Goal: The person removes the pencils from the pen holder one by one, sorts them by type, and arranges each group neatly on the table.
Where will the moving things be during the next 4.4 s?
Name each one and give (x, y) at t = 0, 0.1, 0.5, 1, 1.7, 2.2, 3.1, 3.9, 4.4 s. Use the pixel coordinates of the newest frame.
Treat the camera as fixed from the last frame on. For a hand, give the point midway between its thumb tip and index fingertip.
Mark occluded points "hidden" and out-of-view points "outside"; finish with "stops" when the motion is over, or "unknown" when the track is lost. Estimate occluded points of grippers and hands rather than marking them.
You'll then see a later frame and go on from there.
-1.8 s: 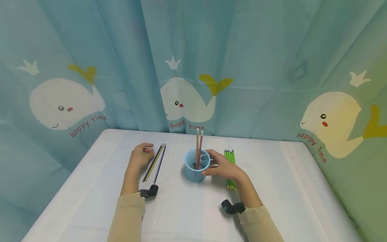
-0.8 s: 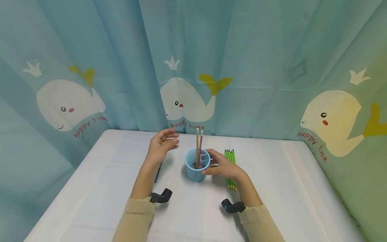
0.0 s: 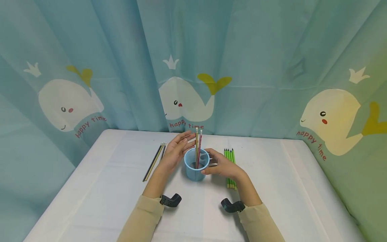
yellow pencil with white eraser: (197, 148) (197, 148) (193, 149) (188, 148) (185, 145) (179, 141) (149, 146) (144, 150) (142, 154)
left hand: (188, 136) (189, 136) (190, 139) (186, 136) (178, 131) (169, 127) (139, 134) (143, 140) (143, 142)

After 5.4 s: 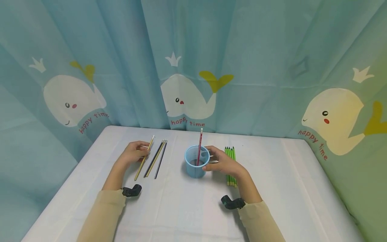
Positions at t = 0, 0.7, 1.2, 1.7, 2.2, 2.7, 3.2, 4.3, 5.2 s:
red pencil with white eraser: (200, 147) (200, 147) (200, 147) (200, 147) (200, 147) (199, 147) (196, 150) (182, 144) (166, 139)
left hand: (148, 148) (152, 147) (160, 140) (177, 135) (189, 130) (197, 135) (195, 139) (177, 130) (158, 126)

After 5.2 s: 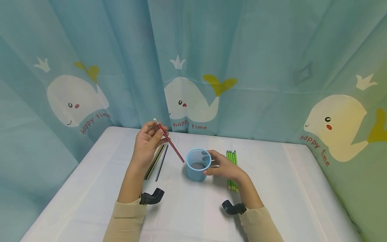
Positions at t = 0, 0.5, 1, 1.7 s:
red pencil with white eraser: (169, 141) (165, 147) (165, 156) (166, 164)
left hand: (161, 128) (162, 132) (167, 139) (169, 147)

